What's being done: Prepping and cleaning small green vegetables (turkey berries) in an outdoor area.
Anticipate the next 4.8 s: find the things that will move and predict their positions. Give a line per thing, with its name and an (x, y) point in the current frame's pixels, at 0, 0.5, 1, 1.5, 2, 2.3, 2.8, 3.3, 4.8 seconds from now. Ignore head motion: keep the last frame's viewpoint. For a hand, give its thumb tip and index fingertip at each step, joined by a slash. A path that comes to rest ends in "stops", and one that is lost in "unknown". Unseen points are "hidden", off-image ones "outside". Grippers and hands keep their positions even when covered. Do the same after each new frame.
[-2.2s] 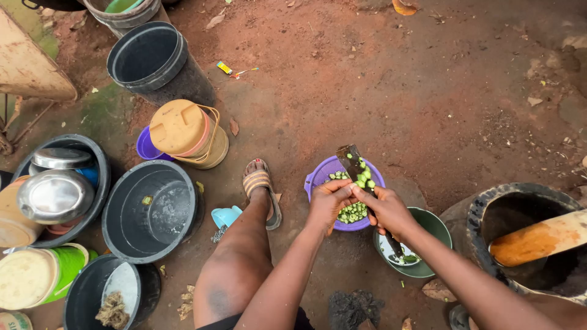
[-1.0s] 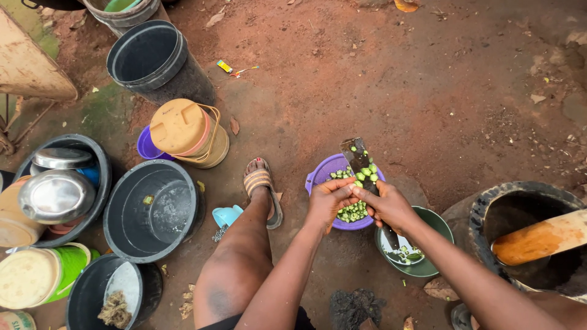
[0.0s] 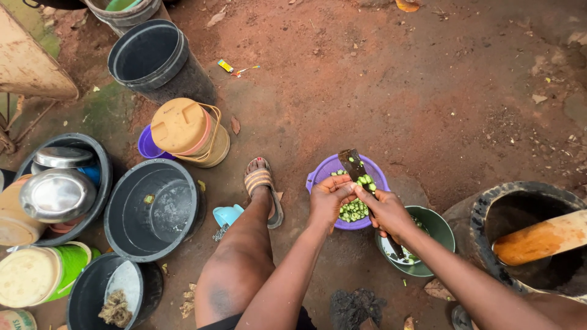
broad dark machete blade: (366, 187) (367, 180) (367, 181) (361, 183) (351, 190) (353, 195) (359, 179) (381, 166) (381, 165)
green okra pod: hidden hidden hidden hidden hidden hidden hidden (349, 190) (355, 175)
left hand: (351, 185)/(350, 178) (351, 185)/(350, 175) (350, 186)/(350, 176) (342, 200)/(347, 202) (403, 258)/(404, 252) (414, 242)/(415, 235) (415, 238)/(417, 226) (345, 193)/(348, 181) (357, 180)/(360, 167)
right hand: (359, 190)/(360, 205) (359, 188)/(362, 200) (359, 189)/(364, 201) (358, 194)/(367, 197) (352, 205)/(364, 195) (359, 211)/(371, 197) (362, 198)/(369, 198) (376, 193)/(384, 189) (365, 182)/(376, 189)

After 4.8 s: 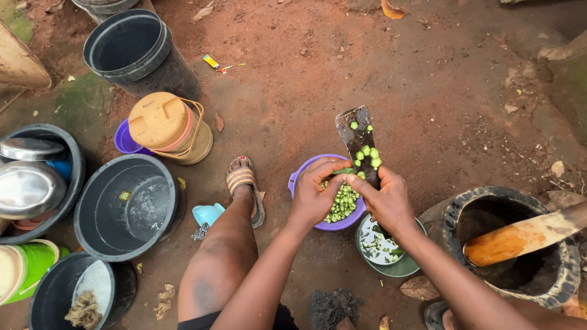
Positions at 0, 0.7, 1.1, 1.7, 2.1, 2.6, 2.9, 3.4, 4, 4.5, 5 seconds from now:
left hand: (344, 177)/(347, 163) (331, 168)/(341, 162) (343, 174)/(346, 161) (345, 177)/(351, 164) (344, 179)/(350, 168) (346, 179)/(351, 170) (345, 177)/(348, 173) (332, 165)/(340, 156) (328, 167)/(343, 164) (330, 169)/(340, 165) (339, 176)/(351, 174)
right hand: (352, 179)/(361, 187) (353, 175)/(359, 183) (351, 180)/(363, 181) (351, 182)/(363, 179) (349, 182)/(359, 178) (351, 183)/(356, 174) (351, 183)/(357, 171) (349, 182)/(365, 185) (352, 184)/(374, 181) (358, 177)/(368, 180) (350, 188)/(355, 180)

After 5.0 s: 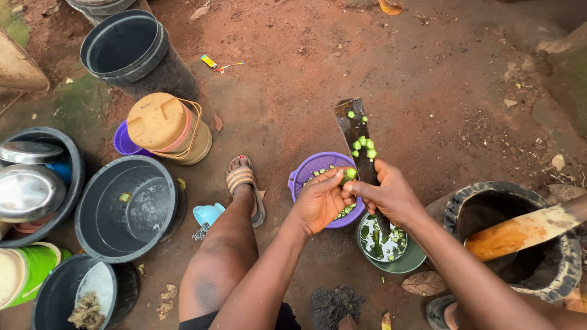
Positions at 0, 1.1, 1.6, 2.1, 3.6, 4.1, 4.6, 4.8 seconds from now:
green okra pod: (348, 175) (350, 175) (348, 171) (336, 164) (342, 170) (335, 161) (342, 165) (346, 167)
left hand: (338, 173)/(350, 171) (342, 170)/(349, 178) (341, 169)/(351, 168) (326, 164)/(338, 162) (347, 177)/(351, 164) (332, 161)/(338, 155) (338, 163)/(346, 163) (344, 168)/(350, 162)
right hand: (348, 185)/(354, 177) (352, 177)/(357, 182) (353, 174)/(359, 184) (355, 173)/(361, 181) (355, 182)/(359, 174) (359, 176)/(368, 178) stops

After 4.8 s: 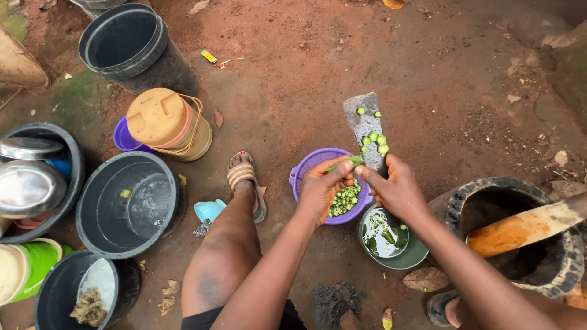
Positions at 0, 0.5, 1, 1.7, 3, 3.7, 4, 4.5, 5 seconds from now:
left hand: (346, 165)/(352, 158) (352, 171)/(354, 161) (345, 163)/(348, 156) (351, 169)/(358, 163) (352, 170)/(355, 165) (351, 173)/(356, 166) (344, 165)/(351, 162) (337, 162)/(348, 160) (337, 166)/(343, 166)
right hand: (359, 170)/(368, 173) (362, 171)/(377, 176) (371, 164)/(377, 171) (368, 165)/(380, 170) (373, 165)/(387, 169) (361, 172)/(365, 176) (370, 166)/(373, 171) (368, 166)/(366, 176) (359, 169)/(373, 167)

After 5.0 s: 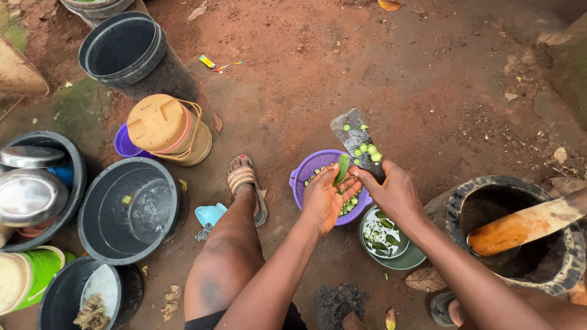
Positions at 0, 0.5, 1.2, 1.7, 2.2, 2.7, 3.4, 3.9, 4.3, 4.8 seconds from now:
broad dark machete blade: (370, 162) (382, 155) (383, 157) (389, 192) (401, 201) (431, 162) (449, 163) (448, 155) (389, 167) (376, 169)
green okra pod: (341, 169) (344, 168) (344, 167) (363, 185) (380, 201) (397, 217) (415, 211) (398, 203) (352, 184) (349, 187)
left hand: (334, 168)/(341, 167) (337, 167)/(345, 164) (347, 170)/(347, 165) (362, 203)/(376, 193) (374, 238)/(372, 226) (400, 212)/(404, 211) (408, 197)/(424, 211) (399, 206)/(395, 201) (349, 189)/(357, 176) (349, 197)/(355, 180)
right hand: (356, 171)/(370, 169) (368, 166)/(384, 176) (370, 172)/(378, 177) (388, 210)/(405, 197) (398, 217)/(413, 214) (420, 180)/(432, 188) (431, 178)/(435, 187) (433, 168)/(433, 174) (370, 193)/(379, 189) (359, 203)/(363, 184)

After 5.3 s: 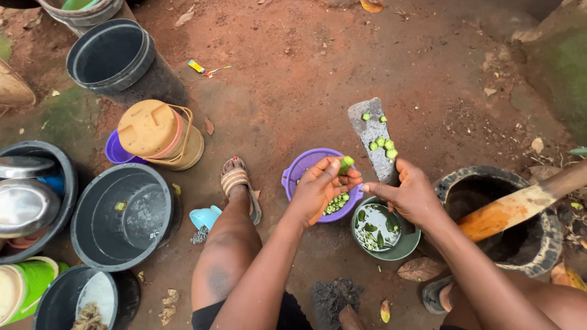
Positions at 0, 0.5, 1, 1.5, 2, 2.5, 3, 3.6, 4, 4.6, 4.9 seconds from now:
broad dark machete blade: (384, 159) (395, 154) (401, 158) (409, 162) (427, 209) (428, 170) (403, 151) (390, 154) (404, 155) (431, 158) (430, 158)
green okra pod: (344, 166) (336, 166) (347, 172) (350, 197) (377, 240) (385, 208) (352, 168) (347, 164) (368, 175) (384, 180) (369, 175)
left hand: (337, 165)/(350, 164) (329, 157)/(346, 166) (340, 162)/(357, 174) (343, 176)/(356, 203) (383, 246)/(377, 238) (396, 217)/(394, 209) (348, 171)/(357, 166) (341, 158)/(356, 158) (361, 169)/(376, 169) (381, 177)/(394, 172) (367, 168)/(380, 163)
right hand: (365, 187)/(377, 177) (374, 182)/(385, 174) (382, 187)/(392, 180) (390, 183)/(402, 181) (411, 228)/(419, 224) (414, 192)/(432, 198) (389, 174)/(392, 173) (370, 180)/(384, 177) (389, 178)/(407, 178) (408, 177)/(423, 177) (412, 169)/(416, 174)

